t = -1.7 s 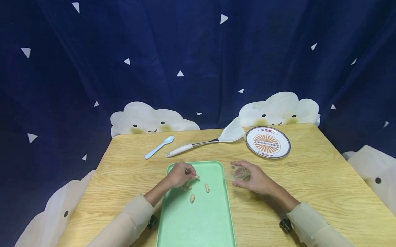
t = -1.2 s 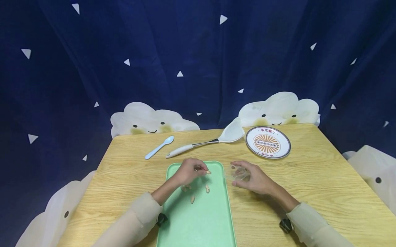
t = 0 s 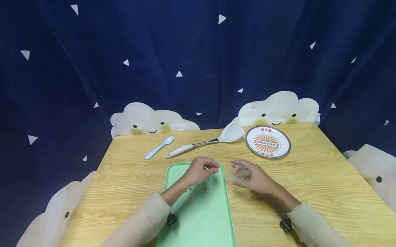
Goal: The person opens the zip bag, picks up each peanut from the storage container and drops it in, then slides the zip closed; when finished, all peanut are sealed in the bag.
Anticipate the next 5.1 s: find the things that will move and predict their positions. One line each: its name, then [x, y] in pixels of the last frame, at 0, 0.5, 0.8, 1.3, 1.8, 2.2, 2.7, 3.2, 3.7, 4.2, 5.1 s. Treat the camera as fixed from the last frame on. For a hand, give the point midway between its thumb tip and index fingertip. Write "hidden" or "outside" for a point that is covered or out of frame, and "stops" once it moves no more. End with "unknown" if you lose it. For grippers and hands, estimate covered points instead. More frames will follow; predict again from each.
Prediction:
peanut in shell: [189, 187] [189, 187] [189, 187] [189, 187] [194, 182] [200, 175] [216, 169] [234, 170] hidden hidden hidden
left hand: [220, 168] [198, 172] [190, 176] [191, 185] [194, 181] [202, 175] [220, 169] [235, 168] [219, 169] [198, 175] [185, 187]

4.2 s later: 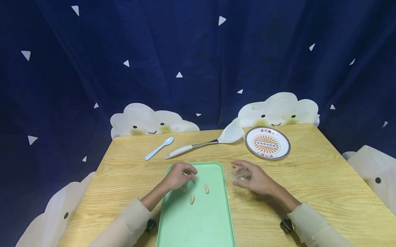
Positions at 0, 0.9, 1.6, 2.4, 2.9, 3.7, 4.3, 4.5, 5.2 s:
peanut in shell: [183, 189] [185, 187] [188, 183] [219, 168] [233, 170] hidden hidden hidden hidden
peanut in shell: [207, 189] [207, 189] [207, 189] [207, 189] [207, 189] [207, 189] [206, 189] [206, 189] [213, 175]
left hand: [198, 175] [185, 188] [189, 183] [221, 168] [235, 170] [211, 177] [210, 190] [210, 191] [215, 175]

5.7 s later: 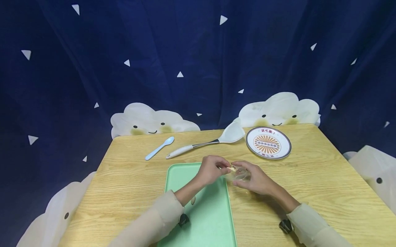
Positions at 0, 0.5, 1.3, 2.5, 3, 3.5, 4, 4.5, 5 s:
clear zip bag: [239, 175] [239, 174] [240, 174] [239, 174] [239, 174] [240, 174] [240, 173] [242, 174] [248, 185]
peanut in shell: [193, 200] [193, 200] [193, 200] [198, 190] [217, 168] [236, 170] hidden hidden hidden
left hand: [232, 168] [227, 169] [199, 188] [200, 191] [219, 169] [236, 170] [229, 168] [237, 178] [235, 174]
right hand: [233, 172] [234, 172] [235, 172] [234, 172] [233, 172] [233, 172] [234, 172] [235, 171] [245, 163]

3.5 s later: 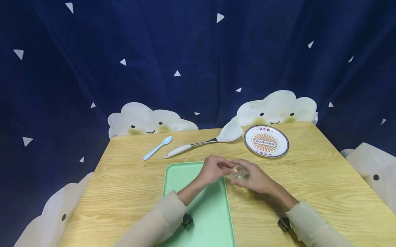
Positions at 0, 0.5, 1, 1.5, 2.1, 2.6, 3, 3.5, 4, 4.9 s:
clear zip bag: [238, 173] [238, 172] [240, 173] [246, 183] [244, 176] [245, 172] [245, 172] [243, 172] [243, 173] [245, 176]
left hand: [234, 169] [227, 167] [235, 177] [234, 173] [236, 167] [236, 157] [236, 161] [235, 162] [238, 164] [244, 167]
right hand: [232, 171] [232, 171] [234, 170] [243, 162] [254, 165] [256, 156] [258, 161] [257, 161] [252, 163] [247, 167]

